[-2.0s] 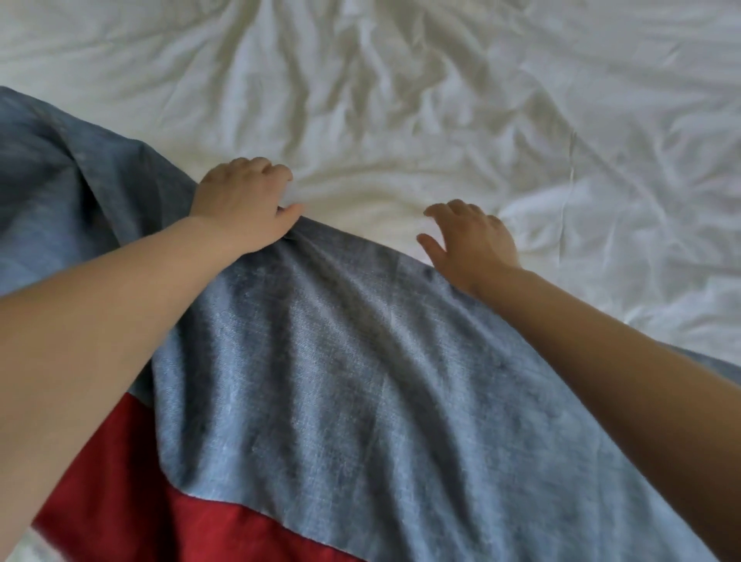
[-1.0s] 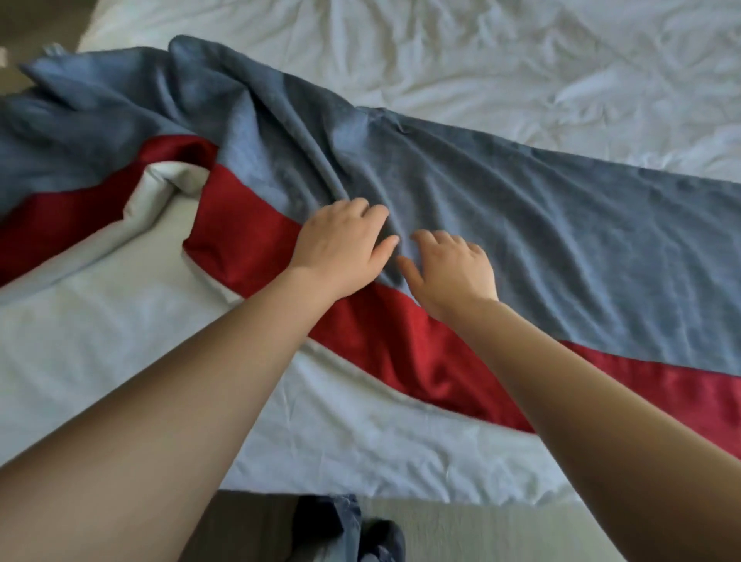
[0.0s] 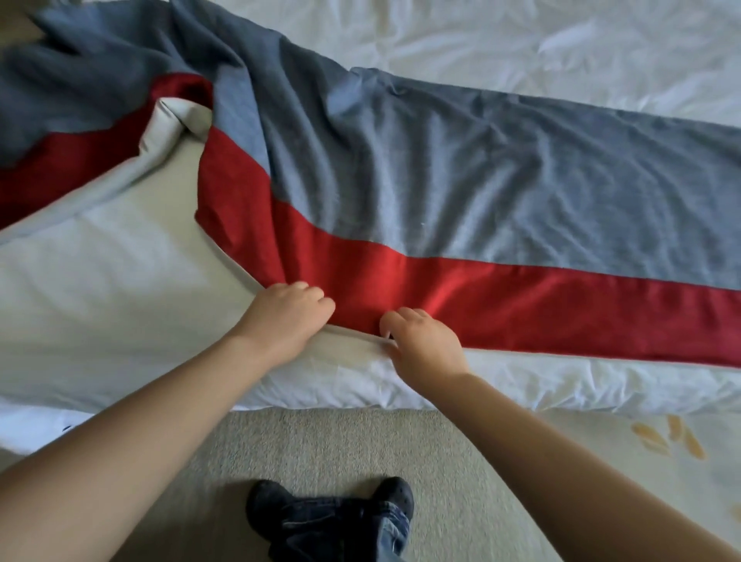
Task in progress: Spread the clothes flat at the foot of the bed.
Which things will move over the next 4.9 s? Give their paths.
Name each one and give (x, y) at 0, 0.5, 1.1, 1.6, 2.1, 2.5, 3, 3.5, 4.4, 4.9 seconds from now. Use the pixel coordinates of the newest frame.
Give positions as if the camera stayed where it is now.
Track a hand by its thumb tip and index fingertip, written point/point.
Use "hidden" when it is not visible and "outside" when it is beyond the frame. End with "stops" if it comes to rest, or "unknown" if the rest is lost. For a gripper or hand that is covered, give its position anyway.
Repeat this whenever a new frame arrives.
blue-gray bed runner with red stripe: (515, 209) (506, 207) (433, 203) (381, 200) (386, 159) (392, 153) (356, 156) (298, 146) (339, 176) (269, 176)
left hand: (304, 312)/(319, 314) (249, 318)/(269, 316) (195, 326)/(197, 325) (111, 215)/(126, 192) (136, 163)/(129, 162) (129, 186)/(131, 185) (76, 226)/(76, 214) outside (37, 265)/(58, 266) outside
right hand: (391, 340)/(385, 331) (378, 345)/(379, 335) (271, 334)/(274, 327) (164, 210)/(157, 194) (193, 129)/(192, 114) (206, 144)/(205, 149) (170, 155)/(179, 160) (94, 228)/(99, 224) (144, 270)/(140, 269) (62, 320)/(48, 310)

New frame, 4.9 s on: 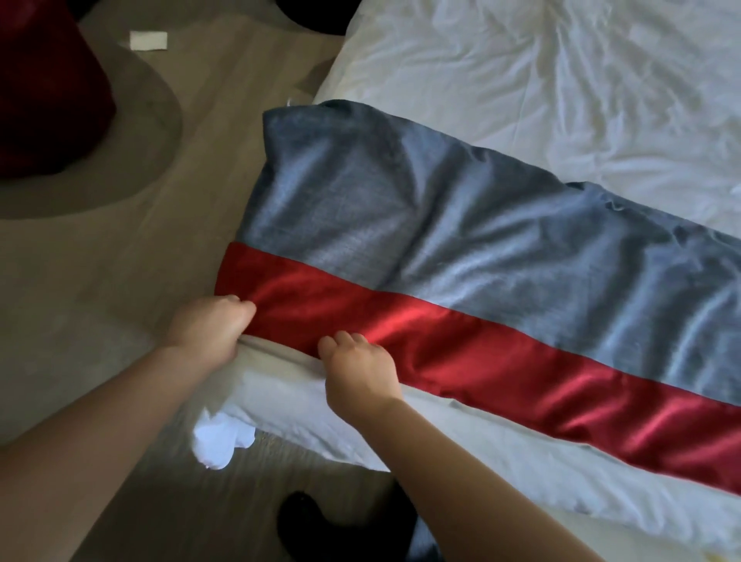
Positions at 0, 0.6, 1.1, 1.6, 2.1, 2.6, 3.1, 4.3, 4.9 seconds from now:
blue-gray bed runner with red stripe: (666, 324) (675, 334) (684, 341) (717, 351) (740, 362) outside outside outside (728, 308)
left hand: (229, 328)/(242, 322) (224, 343)/(239, 343) (313, 384)/(314, 366) (331, 404)/(344, 399) (416, 437)/(447, 437) (591, 467)/(608, 467) (648, 486)/(665, 488) (692, 311)/(658, 292) (570, 181)/(562, 180)
right hand: (343, 367)/(329, 353) (377, 413)/(364, 393) (430, 419)/(426, 404) (453, 436)/(443, 425) (566, 477)/(562, 465) (698, 513)/(697, 500) outside (689, 325)/(693, 316) (613, 206)/(603, 199)

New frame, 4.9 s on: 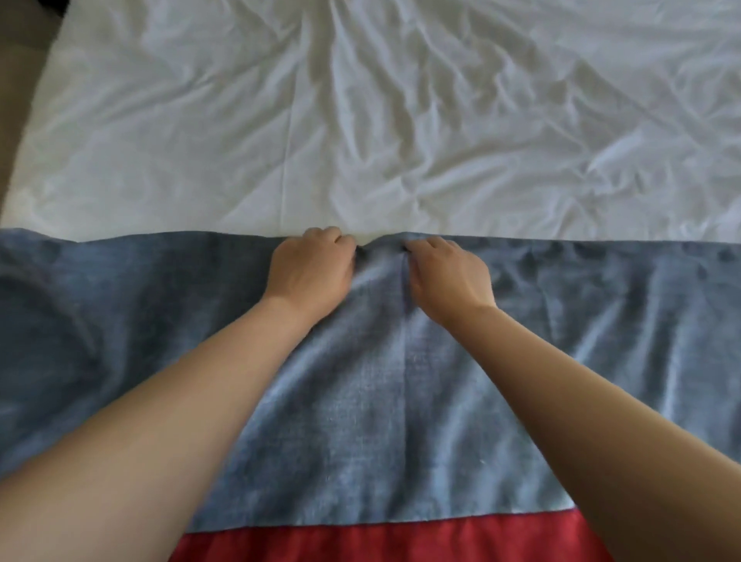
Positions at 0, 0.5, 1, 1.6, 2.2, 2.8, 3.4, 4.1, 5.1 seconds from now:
blue-gray bed runner with red stripe: (562, 394) (568, 380) (560, 348) (529, 343) (408, 367) (309, 345) (274, 337) (204, 443) outside
left hand: (346, 251)/(346, 243) (321, 235)/(324, 237) (285, 228)/(282, 231) (188, 222)/(193, 233) (141, 197)/(118, 218) (46, 204)/(34, 201) (8, 201)/(4, 193) outside outside
right hand: (419, 261)/(410, 248) (404, 238)/(407, 238) (377, 220)/(384, 225) (333, 206)/(352, 223) (239, 210)/(248, 216) (136, 202)/(141, 204) (119, 203)/(117, 200) outside outside

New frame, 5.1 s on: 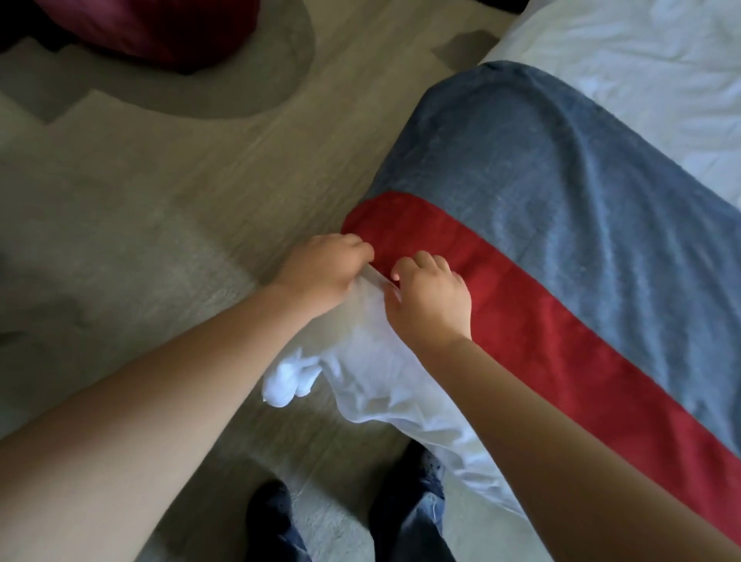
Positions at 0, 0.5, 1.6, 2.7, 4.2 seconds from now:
blue-gray bed runner with red stripe: (700, 359) (710, 375) outside outside (645, 302)
left hand: (348, 265)/(368, 254) (322, 281)/(334, 278) (344, 319)/(355, 320) (459, 412)/(475, 428) (484, 80)/(489, 85)
right hand: (390, 283)/(397, 274) (370, 306)/(364, 298) (453, 371)/(446, 360) (579, 475)/(558, 460) (523, 76)/(523, 77)

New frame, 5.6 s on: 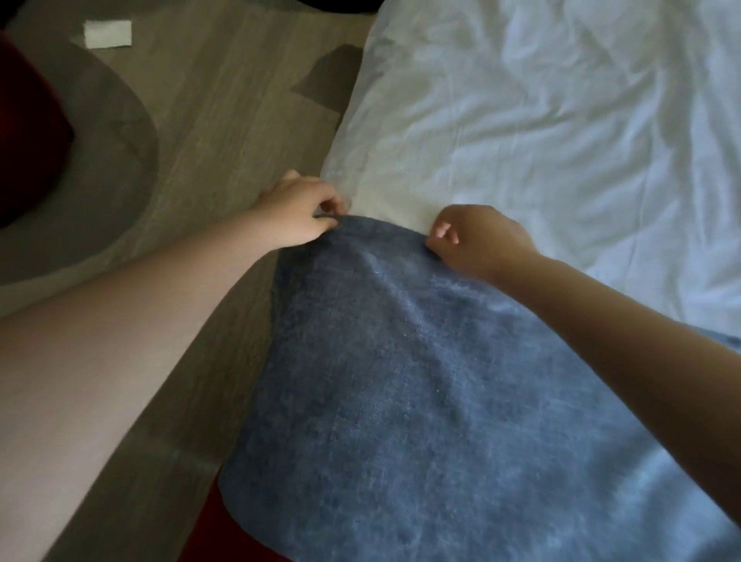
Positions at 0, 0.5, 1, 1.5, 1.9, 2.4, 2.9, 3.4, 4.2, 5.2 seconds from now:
blue-gray bed runner with red stripe: (660, 498) (739, 527) outside outside outside outside outside outside outside outside
left hand: (338, 216)/(344, 211) (440, 238)/(438, 232) (461, 242)/(455, 236) (613, 289)/(600, 287) (635, 287)/(612, 289) (647, 278)/(627, 284) outside outside outside outside
right hand: (428, 233)/(434, 239) (498, 275)/(504, 278) (560, 265)/(556, 248) (665, 312)/(654, 310) (690, 306)/(673, 308) (708, 314)/(702, 305) outside outside outside outside

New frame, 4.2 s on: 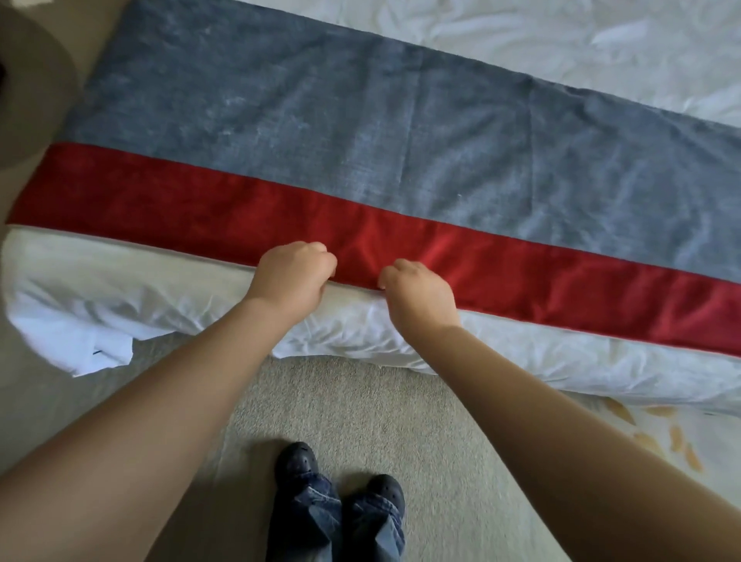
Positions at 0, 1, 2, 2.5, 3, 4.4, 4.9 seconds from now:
blue-gray bed runner with red stripe: (533, 191) (511, 190) (498, 191) (478, 184) (495, 183) (618, 218) (678, 231)
left hand: (313, 270)/(328, 268) (518, 328)/(522, 328) (650, 368)/(680, 372) (720, 383)/outside outside outside outside
right hand: (404, 291)/(387, 284) (590, 349)/(581, 329) (721, 386)/(720, 382) outside outside outside outside

